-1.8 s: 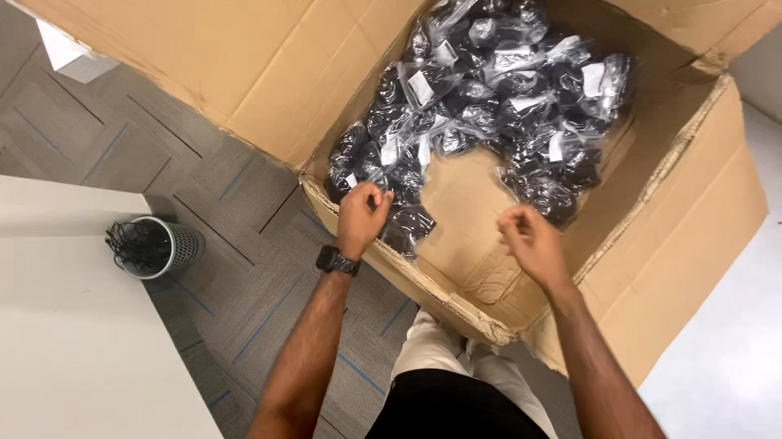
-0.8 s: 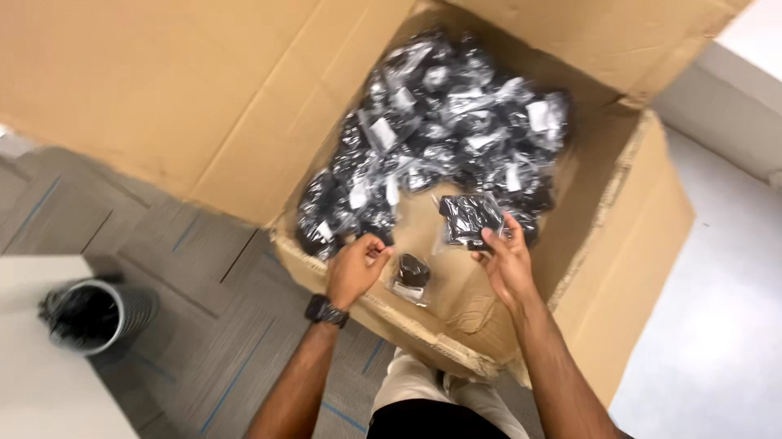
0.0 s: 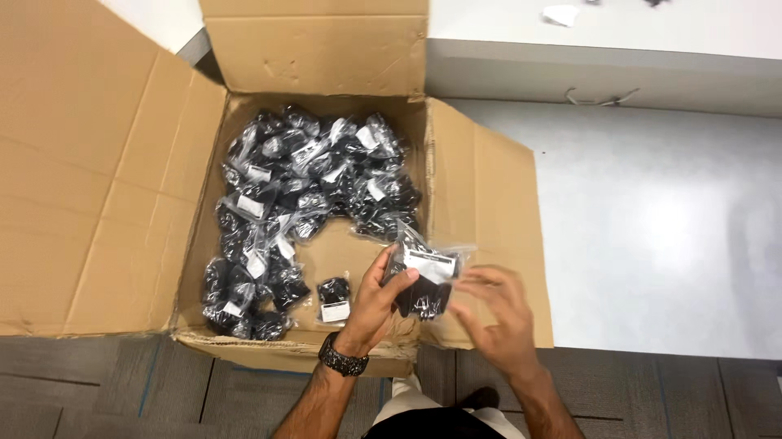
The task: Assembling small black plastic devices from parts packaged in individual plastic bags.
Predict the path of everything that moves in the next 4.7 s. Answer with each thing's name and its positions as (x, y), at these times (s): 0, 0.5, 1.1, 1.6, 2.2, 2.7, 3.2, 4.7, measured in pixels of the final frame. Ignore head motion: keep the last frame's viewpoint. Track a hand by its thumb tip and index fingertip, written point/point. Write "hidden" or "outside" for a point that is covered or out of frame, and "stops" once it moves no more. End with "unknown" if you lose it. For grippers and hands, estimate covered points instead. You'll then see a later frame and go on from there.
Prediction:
clear plastic bag: (425, 274) (648, 395) outside outside outside outside outside outside
left hand: (413, 271)/(402, 244) (628, 390)/(614, 337) outside outside outside outside outside outside
right hand: (452, 309)/(458, 288) (674, 358)/(652, 365) outside outside outside outside outside outside

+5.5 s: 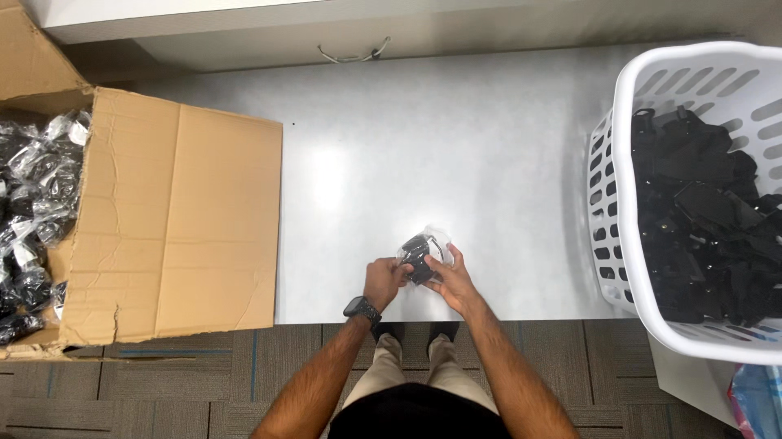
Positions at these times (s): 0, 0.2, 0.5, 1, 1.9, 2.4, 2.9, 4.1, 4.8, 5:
clear plastic bag: (423, 254) (423, 245) (422, 238) (415, 231) (411, 233) (389, 240) (326, 241) stops
black strap with mount plate: hidden hidden hidden hidden (393, 207) (393, 207) (393, 207) (381, 221) (369, 216) (355, 234)
small black mount adapter: hidden (448, 221) (447, 202) (447, 202) (447, 202) (447, 202) (447, 202) (447, 202) (445, 203) (466, 192)
white paper label: hidden hidden hidden hidden (405, 209) (414, 186) stops
left hand: (414, 264)/(409, 269) (415, 256)/(405, 255) (415, 237)/(404, 236) (406, 225)/(400, 229) (416, 245)/(411, 240) (367, 253)/(376, 251) (344, 281)/(350, 267) (374, 243)/(368, 245) (383, 241)/(369, 228) (375, 235)/(362, 216)
right hand: (423, 256)/(447, 245) (421, 245)/(438, 239) (428, 243)/(434, 246) (429, 237)/(431, 240) (428, 225)/(417, 231) (460, 233)/(458, 229) (454, 230)/(455, 214) (461, 218)/(457, 201) (447, 210)/(449, 202) (464, 202)/(469, 191)

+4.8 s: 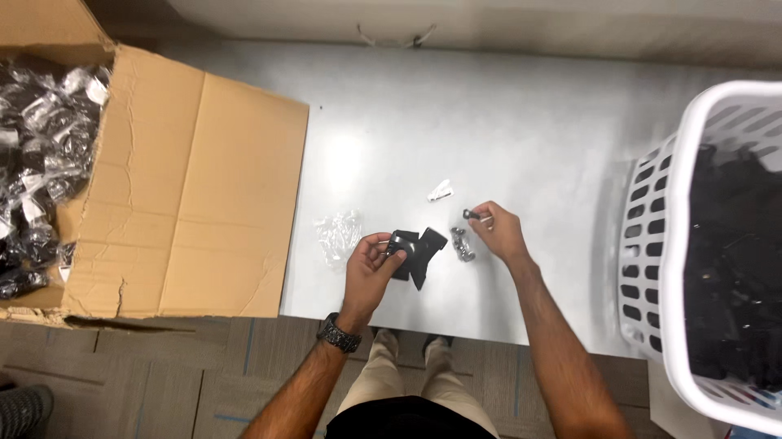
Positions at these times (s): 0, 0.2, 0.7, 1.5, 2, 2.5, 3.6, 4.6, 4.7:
black strap with mount plate: (413, 254) (402, 287) outside outside outside outside outside hidden hidden
small black mount adapter: (470, 215) (500, 213) (569, 281) (476, 332) (462, 341) (461, 348) (466, 372) (456, 388) (455, 384)
left hand: (405, 254)/(392, 236) (399, 250)/(388, 226) (402, 258)/(414, 247) (439, 340)/(450, 279) (435, 348)/(455, 294) (431, 356)/(448, 301) (441, 399)/(450, 344) (415, 349)/(439, 367) (414, 348)/(441, 359)
right hand: (473, 223)/(476, 214) (498, 223)/(504, 211) (550, 283)/(563, 263) (468, 341)/(484, 327) (461, 350)/(477, 340) (471, 344)/(480, 354) (471, 379)/(477, 345) (465, 360)/(480, 369) (468, 355)/(476, 360)

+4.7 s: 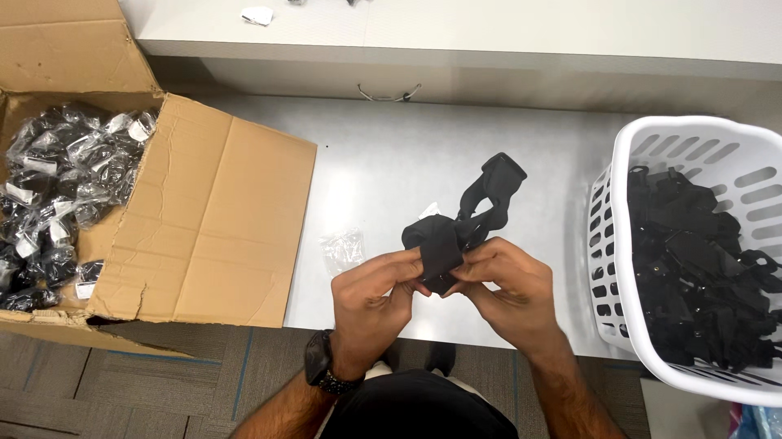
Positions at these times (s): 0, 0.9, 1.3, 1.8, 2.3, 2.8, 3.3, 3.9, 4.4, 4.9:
black strap with mount plate: (444, 245) (435, 228) (439, 253) (437, 276) (424, 268) (430, 241) (438, 246) (422, 265) (431, 261) (466, 273)
small black mount adapter: (440, 285) (429, 262) (432, 283) (422, 294) (419, 294) (423, 275) (427, 276) (423, 285) (433, 276) (471, 281)
black thumb screw: (483, 253) (483, 253) (483, 253) (483, 253) (482, 259) (490, 191) (464, 250) (434, 273) (454, 265) (497, 261)
left hand: (410, 272)/(429, 266) (411, 251)/(417, 241) (429, 280)/(428, 252) (421, 287)/(428, 274) (412, 290)/(414, 269) (413, 274)/(423, 245) (415, 276)/(424, 244) (409, 287)/(432, 254) (431, 271)/(442, 251) (460, 279)/(465, 250)
right hand: (450, 280)/(455, 273) (431, 262)/(439, 247) (425, 291)/(436, 267) (492, 239)/(493, 233) (494, 265)/(489, 262) (488, 204)/(493, 197) (485, 267)/(499, 249) (460, 287)/(451, 275) (454, 285)/(452, 257) (498, 257)/(495, 250)

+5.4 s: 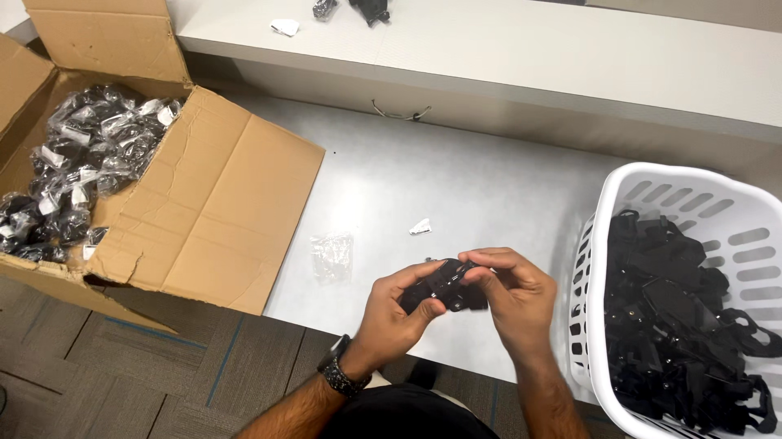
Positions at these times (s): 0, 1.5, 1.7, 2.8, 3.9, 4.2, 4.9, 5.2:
black strap with mount plate: (447, 287) (335, 244) (321, 238) (357, 245) (360, 261) (354, 271) (360, 265) (361, 263)
small black mount adapter: (453, 296) (342, 267) (331, 261) (363, 264) (363, 279) (359, 281) (363, 280) (364, 277)
black thumb screw: (468, 270) (368, 268) (358, 264) (391, 261) (407, 272) (394, 275) (393, 268) (404, 269)
left hand: (451, 297)/(451, 262) (342, 265)/(350, 245) (331, 259)/(339, 241) (364, 264)/(371, 243) (363, 266)/(373, 248) (359, 272)/(370, 249) (362, 266)/(372, 248) (362, 264)/(374, 246)
right hand: (467, 272)/(470, 259) (382, 258)/(371, 277) (375, 255)/(359, 285) (401, 248)/(407, 289) (397, 278)/(397, 260) (403, 268)/(406, 291) (400, 287)/(410, 250) (396, 279)/(407, 261)

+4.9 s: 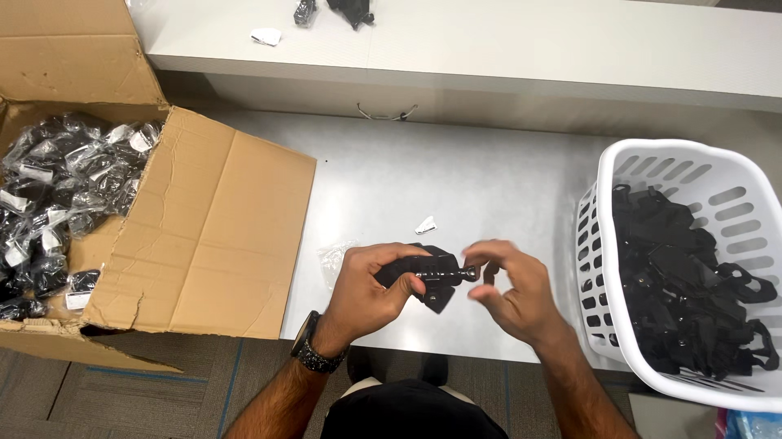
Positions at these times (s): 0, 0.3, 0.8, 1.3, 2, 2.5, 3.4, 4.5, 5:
black strap with mount plate: (428, 276) (429, 274) (427, 271) (426, 266) (423, 292) (423, 291) (424, 307) (448, 256) (451, 261)
small black mount adapter: (434, 290) (435, 287) (435, 282) (435, 279) (426, 278) (428, 286) (428, 287) (459, 278) (455, 277)
black thumb screw: (463, 274) (466, 273) (464, 271) (463, 269) (459, 271) (454, 273) (449, 280) (486, 276) (484, 273)
left hand: (434, 277)/(433, 257) (434, 275)/(435, 255) (435, 272)/(436, 253) (436, 268)/(436, 246) (426, 258)/(433, 267) (431, 272)/(432, 269) (427, 268)/(427, 289) (452, 275)/(447, 248) (452, 272)/(447, 246)
right hand: (468, 291)/(463, 253) (462, 285)/(466, 264) (463, 272)/(463, 259) (460, 267)/(456, 277) (451, 279)/(451, 267) (457, 275)/(461, 295) (440, 286)/(466, 286) (480, 285)/(476, 284) (488, 280)/(477, 279)

